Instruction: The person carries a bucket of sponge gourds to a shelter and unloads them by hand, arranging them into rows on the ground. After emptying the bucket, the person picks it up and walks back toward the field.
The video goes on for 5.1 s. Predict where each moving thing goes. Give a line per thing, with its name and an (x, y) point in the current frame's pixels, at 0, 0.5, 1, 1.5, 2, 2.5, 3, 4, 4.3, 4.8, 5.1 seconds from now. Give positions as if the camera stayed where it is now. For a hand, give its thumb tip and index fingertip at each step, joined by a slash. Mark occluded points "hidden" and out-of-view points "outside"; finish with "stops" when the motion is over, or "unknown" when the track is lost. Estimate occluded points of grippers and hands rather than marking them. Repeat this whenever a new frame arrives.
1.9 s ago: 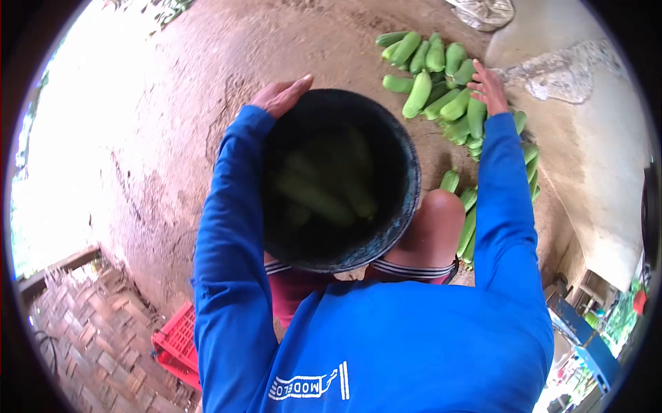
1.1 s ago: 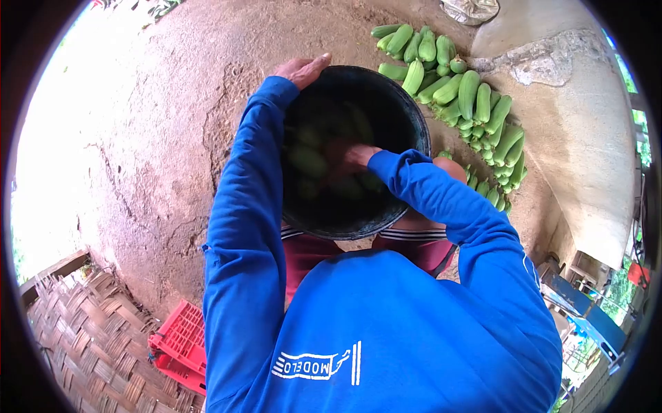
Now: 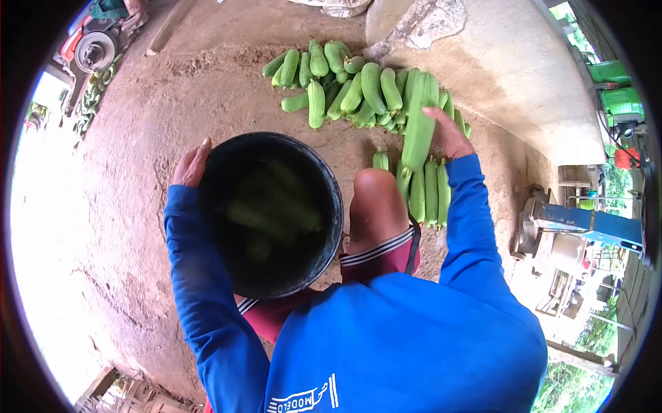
straight green sponge gourd: (419, 122) (429, 103) (418, 115) (418, 115) (418, 115) (418, 115) hidden hidden hidden hidden hidden
long pale green sponge gourd: hidden hidden hidden hidden (254, 224) (282, 227) (449, 107) (430, 105) stops
right hand: (430, 110)/(415, 109) (431, 93)/(431, 100) (290, 207)/(287, 186) (237, 230)/(238, 201) (259, 236)/(250, 204) (294, 233)/(286, 209) (474, 134)/(463, 127) (432, 110)/(436, 104) (276, 232)/(278, 212) (272, 203)/(271, 196) (279, 225)/(289, 204)

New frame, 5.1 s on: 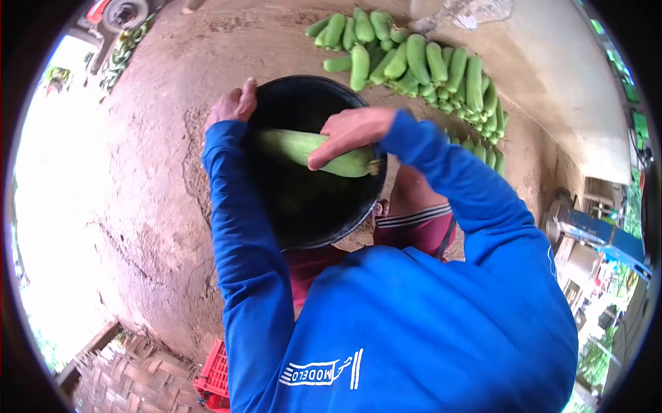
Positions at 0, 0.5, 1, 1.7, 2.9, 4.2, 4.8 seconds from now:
black plastic bucket: (308, 162) (296, 167) (299, 168) (306, 161) (298, 167) (308, 161) (307, 161)
straight green sponge gourd: (316, 152) (486, 151) (447, 152) hidden (438, 144) stops
thick green sponge gourd: hidden hidden hidden hidden (460, 59) (468, 74) (468, 74)
right hand: (322, 167)/(331, 151) (481, 165)/(478, 163) (434, 176)/(449, 183) (305, 167)/(315, 146) (471, 45)/(469, 52) (342, 138)/(338, 121) (317, 160)/(318, 150)

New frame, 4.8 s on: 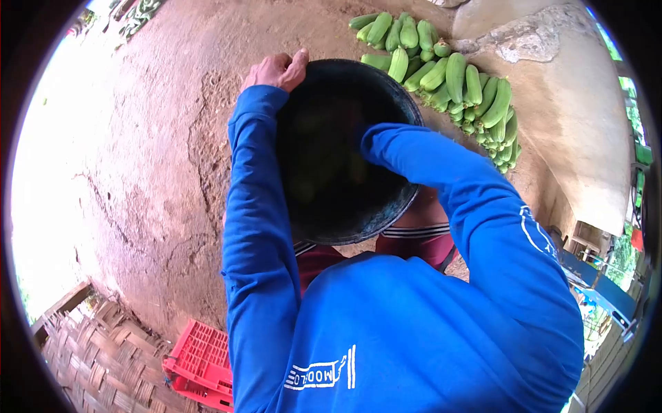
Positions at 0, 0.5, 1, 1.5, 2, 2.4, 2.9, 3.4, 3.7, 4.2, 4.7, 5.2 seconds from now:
black plastic bucket: (339, 152) (341, 152) (335, 153) (317, 155) (306, 152) (311, 157) (342, 153) (345, 154) (343, 154) (341, 154) (336, 156) (326, 155)
light green sponge gourd: hidden (368, 169) (509, 101) (538, 149) (513, 203) (502, 196) stops
large curved sponge gourd: hidden hidden hidden hidden hidden hidden hidden hidden hidden (441, 184) (482, 188) (473, 178)
left hand: (306, 51)/(287, 71) (305, 54)/(286, 71) (304, 52)/(285, 71) (289, 52)/(273, 67) (291, 50)/(265, 68) (284, 61)/(262, 61) (306, 51)/(286, 72) (310, 52)/(289, 73) (310, 51)/(288, 73) (308, 52)/(288, 70) (310, 49)/(289, 67) (298, 52)/(277, 64)
right hand: (340, 153)/(343, 143) (363, 172)/(373, 153) (533, 128)/(507, 131) (539, 166)/(521, 162) (512, 214)/(495, 220) (494, 210)/(504, 210) (359, 173)/(356, 154) (321, 192)/(321, 176) (318, 195)/(313, 171) (516, 249)/(466, 207) (491, 205)/(481, 204) (467, 213)/(474, 211)

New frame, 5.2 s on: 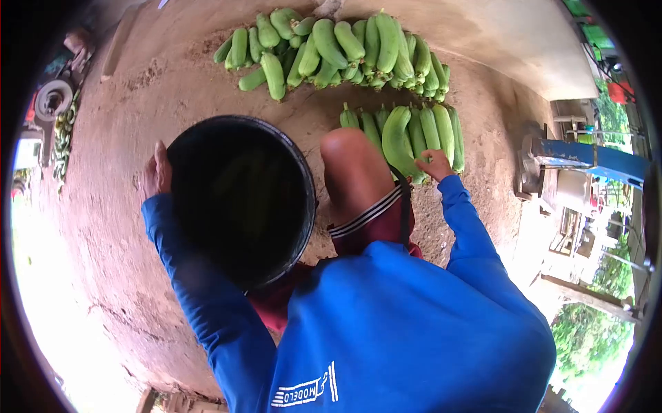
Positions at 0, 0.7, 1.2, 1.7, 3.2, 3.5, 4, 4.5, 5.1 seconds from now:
right hand: (416, 166)/(424, 159) (239, 222)/(225, 208) (276, 231)/(267, 223) (257, 200)/(244, 190) (431, 71)/(423, 77) (424, 77)/(423, 86) (288, 102)/(281, 97) (249, 218)/(243, 204) (244, 227)/(239, 215)

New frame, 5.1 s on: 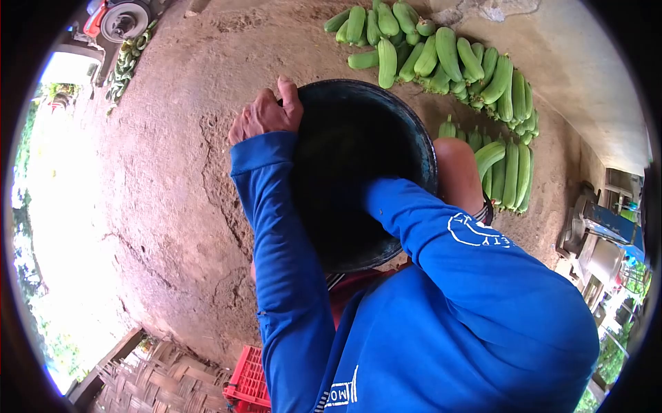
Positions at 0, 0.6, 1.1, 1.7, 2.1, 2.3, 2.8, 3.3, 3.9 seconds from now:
black plastic bucket: (352, 176) (352, 177) (350, 177) (351, 175) (339, 175) (337, 174) (330, 175) (323, 175) (322, 175)
long slender sponge gourd: hidden hidden hidden (392, 139) (554, 146) (536, 170) (504, 176) stops
left hand: (285, 83)/(272, 108) (284, 82)/(271, 106) (284, 81)/(271, 106) (281, 80)/(270, 104) (289, 77)/(270, 94) (289, 76)/(268, 92) (282, 77)/(259, 92) (275, 79)/(251, 95) (269, 81)/(245, 93)
right hand: (317, 203)/(313, 190) (328, 199)/(322, 188) (349, 201)/(337, 193) (442, 121)/(430, 99) (580, 190)/(571, 173) (551, 200)/(545, 192) (486, 207)/(504, 202) (505, 191)/(506, 207) (513, 102)/(521, 114)

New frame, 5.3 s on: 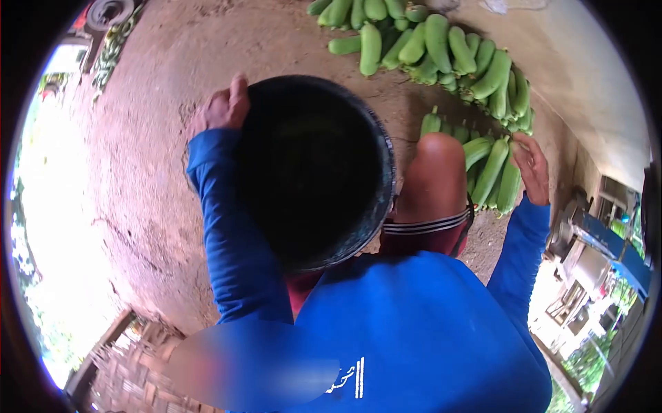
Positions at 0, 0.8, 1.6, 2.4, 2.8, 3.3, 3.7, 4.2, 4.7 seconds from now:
short light green sponge gourd: hidden hidden hidden hidden hidden (277, 158) (435, 69) (546, 87) hidden
curved pale sponge gourd: hidden hidden hidden hidden hidden (342, 183) (491, 110) (527, 91) (486, 49)
right hand: (516, 150)/(514, 137) (325, 153)/(325, 136) (321, 174)/(316, 158) (320, 177)/(309, 162) (338, 190)/(317, 181) (372, 217)/(321, 170) (530, 91)/(473, 66) (545, 82)/(528, 77) (494, 41)/(483, 38)

